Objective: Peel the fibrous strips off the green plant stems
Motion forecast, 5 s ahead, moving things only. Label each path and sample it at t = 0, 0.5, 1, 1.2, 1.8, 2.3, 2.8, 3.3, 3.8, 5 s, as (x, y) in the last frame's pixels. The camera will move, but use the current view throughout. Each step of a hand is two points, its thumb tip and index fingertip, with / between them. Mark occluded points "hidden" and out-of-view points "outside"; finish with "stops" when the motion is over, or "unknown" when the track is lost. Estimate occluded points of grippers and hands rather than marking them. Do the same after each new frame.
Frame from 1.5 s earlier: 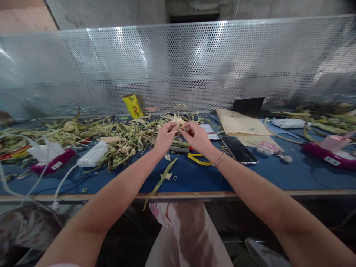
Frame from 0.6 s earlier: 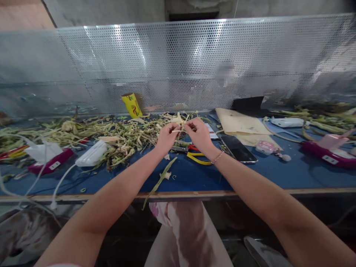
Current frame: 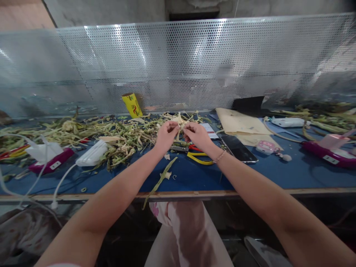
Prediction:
left hand: (180, 127)/(178, 126) (184, 129)/(180, 128) (181, 125)/(178, 128) (180, 126)/(178, 128) (182, 126)/(179, 129) (185, 130)/(182, 130) stops
right hand: (183, 129)/(184, 131) (185, 128)/(186, 132) (183, 130)/(183, 127) (183, 131)/(183, 128) (182, 126)/(185, 129) (184, 124)/(186, 128) (183, 126)/(185, 126) (183, 123)/(186, 127) (182, 125)/(185, 126) (180, 128)/(178, 126)

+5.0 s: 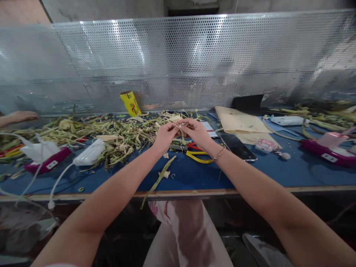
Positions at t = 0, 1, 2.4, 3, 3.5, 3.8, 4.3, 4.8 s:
left hand: (182, 126)/(181, 129) (183, 125)/(180, 129) (183, 125)/(180, 129) (184, 128)/(180, 133) (183, 128)/(180, 132) (183, 128)/(181, 131) (184, 132)/(181, 133) (185, 135)/(182, 134)
right hand: (179, 126)/(177, 124) (182, 122)/(186, 128) (179, 129)/(183, 130) (181, 133)/(181, 134) (181, 133)/(182, 134) (182, 129)/(183, 132) (183, 127)/(185, 131) (181, 130)/(185, 134)

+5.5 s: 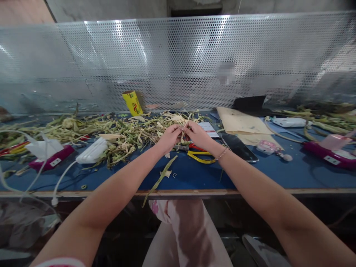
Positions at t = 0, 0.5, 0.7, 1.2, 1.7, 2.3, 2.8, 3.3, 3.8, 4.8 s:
right hand: (181, 128)/(185, 131) (182, 128)/(185, 131) (182, 127)/(185, 131) (185, 127)/(185, 127) (190, 121)/(190, 122) (192, 119)/(194, 115) (187, 120)/(191, 124) (186, 122)/(188, 124) (187, 121)/(188, 117) (187, 122)/(188, 124)

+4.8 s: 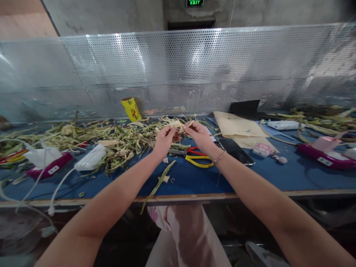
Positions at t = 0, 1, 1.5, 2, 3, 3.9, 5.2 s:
left hand: (178, 127)/(177, 132) (183, 132)/(180, 131) (186, 136)/(183, 135) (185, 133)/(180, 134) (183, 135)/(183, 134) (178, 132)/(182, 131) (178, 129)/(177, 132)
right hand: (184, 127)/(185, 130) (188, 123)/(189, 127) (187, 123)/(188, 126) (187, 125)/(188, 128) (181, 132)/(181, 135) (179, 136)/(178, 127) (182, 134)/(180, 125)

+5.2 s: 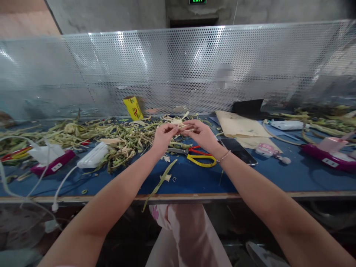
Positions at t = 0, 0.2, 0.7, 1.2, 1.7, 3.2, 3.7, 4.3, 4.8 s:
left hand: (180, 128)/(178, 130) (182, 131)/(180, 132) (187, 136)/(186, 135) (187, 134)/(184, 136) (184, 131)/(181, 133) (187, 139)/(184, 138) (187, 137)/(175, 126) (186, 135)/(170, 123) (183, 129)/(178, 130)
right hand: (183, 133)/(181, 123) (183, 131)/(183, 122) (184, 128)/(186, 128) (182, 130)/(184, 129) (187, 127)/(189, 122) (181, 134)/(183, 132) (181, 132)/(184, 127) (181, 132)/(186, 132) (184, 130)/(187, 130)

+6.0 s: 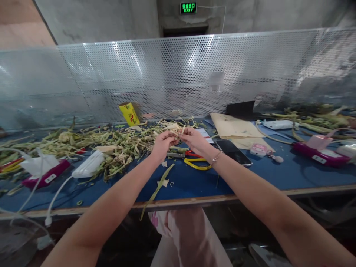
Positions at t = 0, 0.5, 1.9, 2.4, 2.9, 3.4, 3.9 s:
left hand: (177, 138)/(177, 135) (179, 136)/(178, 133) (178, 143)/(180, 138) (176, 143)/(179, 139) (176, 146)/(178, 138) (177, 142)/(175, 133) (178, 136)/(176, 131)

